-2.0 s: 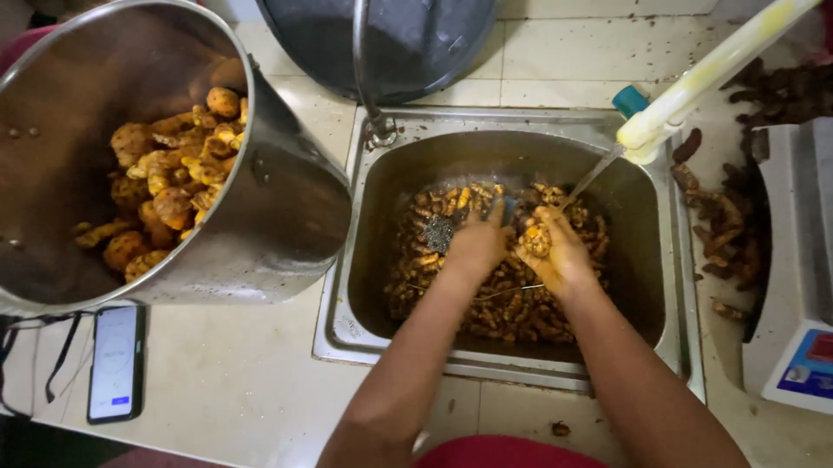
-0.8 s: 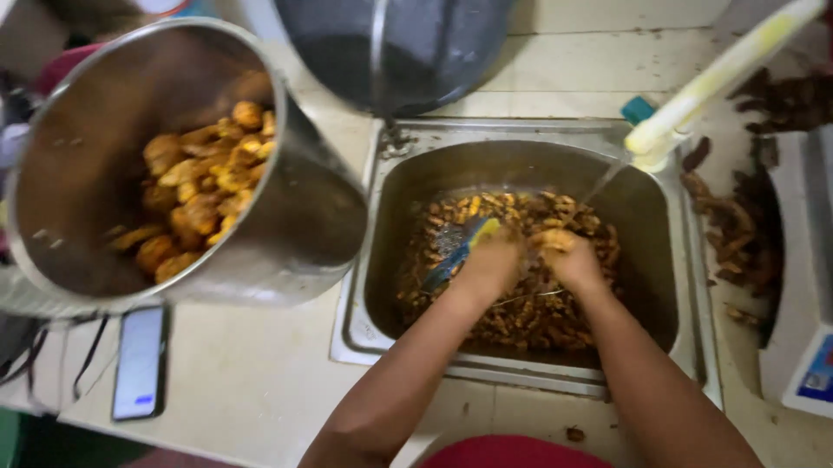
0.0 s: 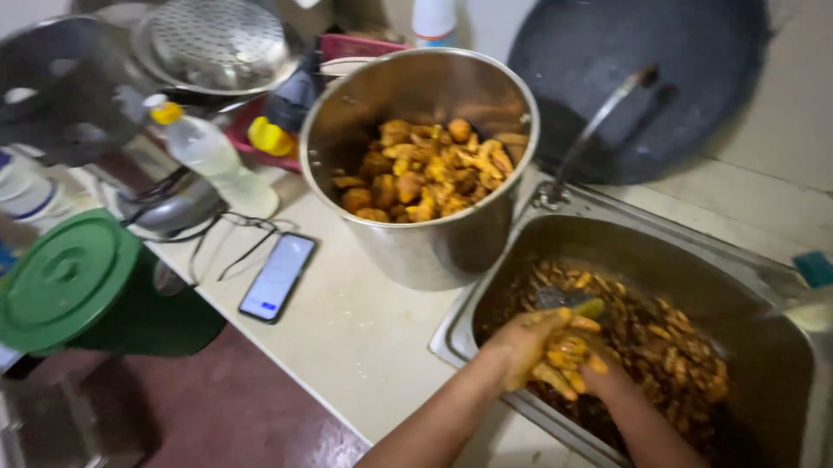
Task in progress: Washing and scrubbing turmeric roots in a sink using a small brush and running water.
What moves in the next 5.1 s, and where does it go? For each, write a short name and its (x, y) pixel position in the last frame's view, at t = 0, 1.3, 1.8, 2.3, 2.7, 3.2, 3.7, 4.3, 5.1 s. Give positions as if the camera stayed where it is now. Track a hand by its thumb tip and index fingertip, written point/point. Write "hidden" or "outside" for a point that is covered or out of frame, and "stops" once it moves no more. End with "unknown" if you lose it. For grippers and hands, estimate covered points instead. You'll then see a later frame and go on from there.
blue scrub brush with yellow bristles: (570, 303) (600, 322) (632, 312) (688, 335) (695, 333) (685, 318) (690, 328) (674, 317) (693, 341)
round knobby turmeric root: hidden (675, 359) (665, 367) (653, 367) (657, 370) (663, 363) (666, 370) (667, 364) (678, 374)
left hand: (570, 308)/(596, 329) (598, 328)/(591, 318) (611, 351)/(610, 303) (662, 363)/(674, 333) (668, 356)/(683, 330) (668, 343)/(671, 316) (677, 365)/(681, 331) (666, 354)/(663, 320) (682, 379)/(684, 342)
right hand: (559, 386)/(553, 368) (696, 349)/(671, 342) (685, 351)/(662, 345) (665, 335)/(647, 342) (676, 347)/(657, 348) (681, 353)/(671, 359) (679, 350)/(669, 357) (704, 347)/(674, 352) (700, 350)/(680, 346)

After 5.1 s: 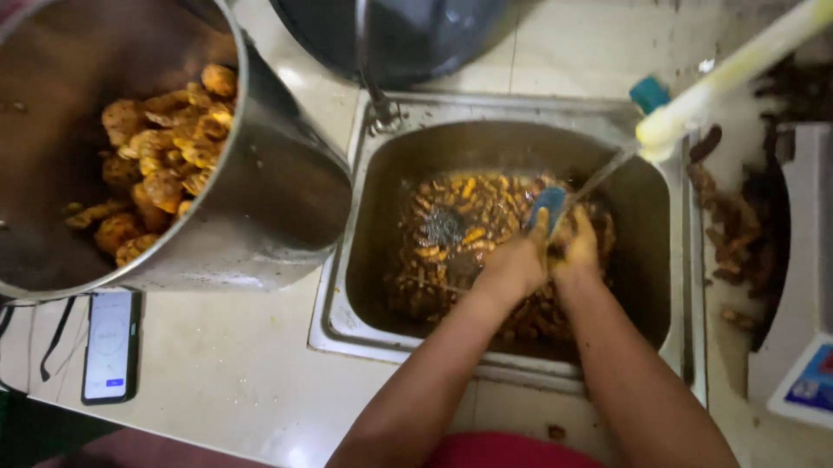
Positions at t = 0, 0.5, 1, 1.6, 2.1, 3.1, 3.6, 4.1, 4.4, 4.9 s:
blue scrub brush with yellow bristles: (545, 213) (528, 211) (505, 205) (514, 240) (538, 238) (509, 232) (505, 210) (521, 209) (534, 235) (472, 212)
round knobby turmeric root: (562, 235) (554, 232) (536, 237) (554, 237) (549, 231) (539, 237) (546, 230) (543, 230) (552, 238) (539, 227)
left hand: (547, 253)/(544, 213) (535, 239)/(532, 208) (513, 240)/(509, 207) (519, 289)/(524, 243) (523, 295)/(533, 252) (510, 267)/(513, 232) (516, 242)/(511, 208) (521, 249)/(525, 210) (516, 298)/(528, 256) (472, 247)/(470, 238)
right hand: (573, 205)/(557, 209) (566, 204)/(554, 215) (540, 213)/(536, 210) (551, 204)/(543, 214) (552, 211)/(537, 214) (544, 214)/(536, 219) (561, 210)/(549, 218) (546, 208)/(537, 217) (551, 211)/(542, 216) (553, 201)/(545, 206)

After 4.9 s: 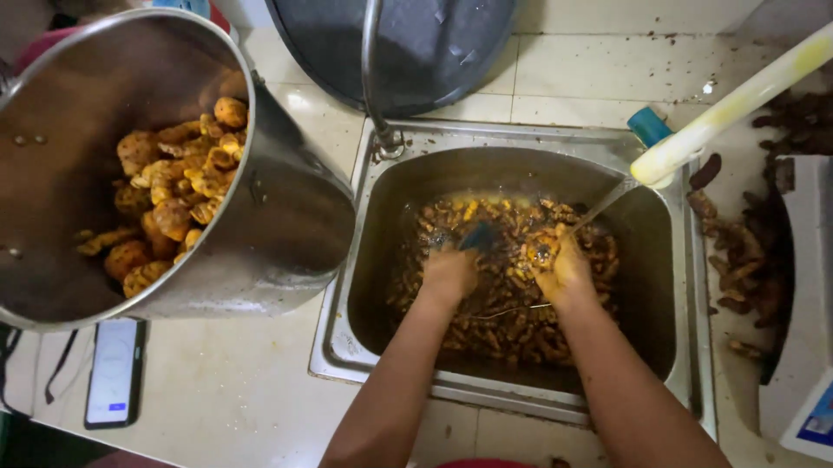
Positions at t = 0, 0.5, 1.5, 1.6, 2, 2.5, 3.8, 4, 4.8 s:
blue scrub brush with yellow bristles: (474, 239) (458, 271) stops
steel wool scourer: (440, 241) (440, 241) (446, 243) (448, 247) (486, 240) (486, 232) (433, 246) (437, 255) (437, 255)
round knobby turmeric root: (543, 250) (531, 249) (541, 254) (536, 252) (532, 255) (529, 248) (547, 251) (546, 249) (590, 254)
left hand: (475, 269)/(474, 260) (533, 242)/(521, 239) (468, 253)/(451, 225) (457, 251)/(446, 233) (483, 223)/(479, 217) (490, 227)/(471, 219) (476, 258)/(460, 216) (494, 263)/(486, 245) (532, 303)/(533, 292)
right hand: (557, 223)/(548, 228) (541, 234)/(529, 231) (547, 232)/(535, 232) (537, 234)/(530, 232) (540, 232)/(529, 230) (538, 241)/(529, 222) (573, 221)/(542, 226) (554, 235)/(539, 228) (604, 237)/(600, 232)

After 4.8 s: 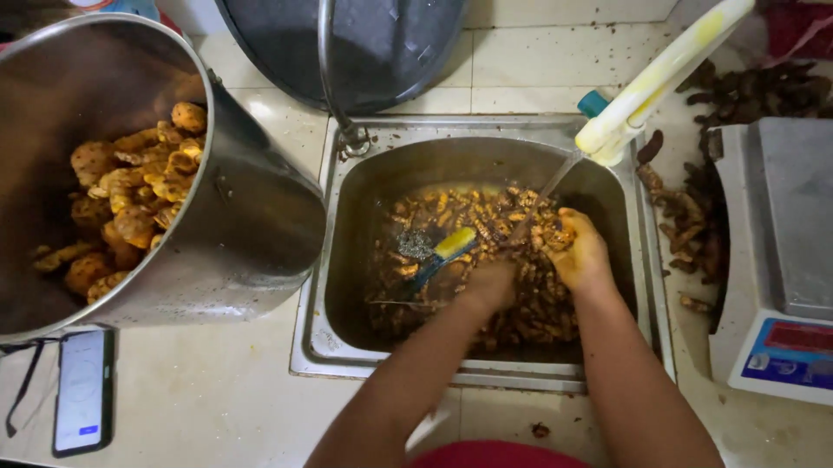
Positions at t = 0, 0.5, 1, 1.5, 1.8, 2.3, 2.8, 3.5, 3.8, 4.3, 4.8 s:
thin bent metal wire: (436, 303) (469, 263) (422, 286) (405, 281) (405, 271) (413, 288) (380, 271) (385, 263) (392, 274) (403, 273) (400, 266)
round knobby turmeric root: (554, 234) (520, 243) (529, 243) (533, 239) (541, 237) (550, 236) (523, 232) (525, 241) (531, 246) (541, 241) (533, 245)
left hand: (507, 288)/(507, 277) (493, 253)/(497, 239) (501, 254)/(508, 251) (501, 246)/(508, 250) (512, 250)/(520, 247) (518, 242)/(525, 236) (489, 225)/(487, 213) (509, 257)/(499, 259) (507, 257)/(495, 264) (525, 241)/(515, 239) (515, 244)/(513, 245)
right hand: (566, 217)/(562, 213) (529, 242)/(527, 228) (518, 261)/(516, 222) (514, 249)/(525, 219) (521, 243)/(534, 222) (531, 230)/(546, 219) (511, 244)/(526, 220) (508, 255)/(512, 222) (518, 248)/(520, 228) (527, 238)/(534, 222) (515, 255)/(528, 234)

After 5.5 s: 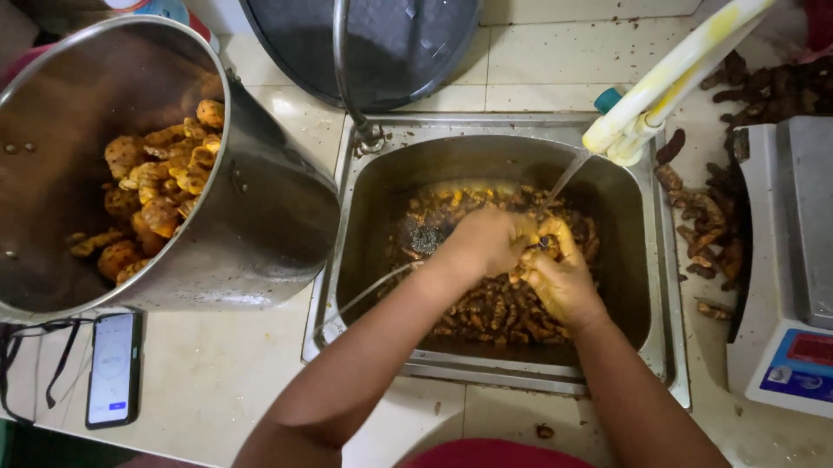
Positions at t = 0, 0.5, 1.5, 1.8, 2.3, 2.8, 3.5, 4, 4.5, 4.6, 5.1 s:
thin bent metal wire: (401, 269) (408, 267) (416, 291) hidden hidden hidden (420, 302) (408, 263) (404, 261) (410, 264) (410, 275)
round knobby turmeric root: (544, 246) (555, 240) (555, 242) (559, 239) (559, 239) (549, 241) (541, 243) (537, 254) (550, 245) (550, 247) (540, 246)
left hand: (529, 248)/(527, 251) (534, 240)/(535, 244) (541, 249)/(536, 249) (545, 236)/(541, 235) (539, 234)/(542, 243) (536, 236)/(535, 232) (524, 246)/(512, 242) (522, 262)/(514, 253) (530, 245)/(522, 247) (528, 241)/(522, 244) (511, 236)/(503, 228)
right hand: (525, 260)/(540, 240) (533, 252)/(552, 227) (531, 256)/(548, 232) (537, 243)/(556, 226) (538, 245)/(560, 226) (529, 252)/(547, 218) (560, 222)/(543, 219) (544, 234)/(530, 222) (531, 251)/(535, 230) (534, 257)/(535, 234) (558, 223)/(544, 227)

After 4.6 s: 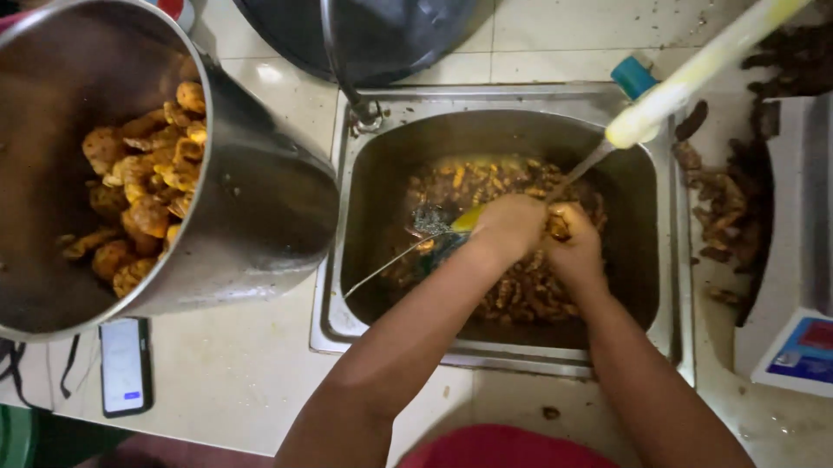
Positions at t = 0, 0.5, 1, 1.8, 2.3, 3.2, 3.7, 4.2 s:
thin bent metal wire: (414, 247) (414, 262) (412, 254) (412, 257) (409, 242) (405, 248) (402, 248) (450, 269)
round knobby turmeric root: (557, 226) (547, 226) (545, 219) (543, 215) (542, 217) (538, 226) (531, 235) (557, 218)
left hand: (535, 221)/(528, 224) (518, 220)/(510, 210) (534, 221)/(534, 210) (523, 209)/(525, 205) (528, 216)/(528, 215) (529, 233)/(527, 214) (534, 256)/(522, 233) (550, 233)/(543, 207)
right hand: (540, 236)/(542, 213) (566, 203)/(552, 207) (532, 233)/(538, 199) (523, 232)/(540, 196) (521, 233)/(534, 193) (509, 239)/(527, 209) (517, 253)/(517, 214) (534, 220)/(552, 190)

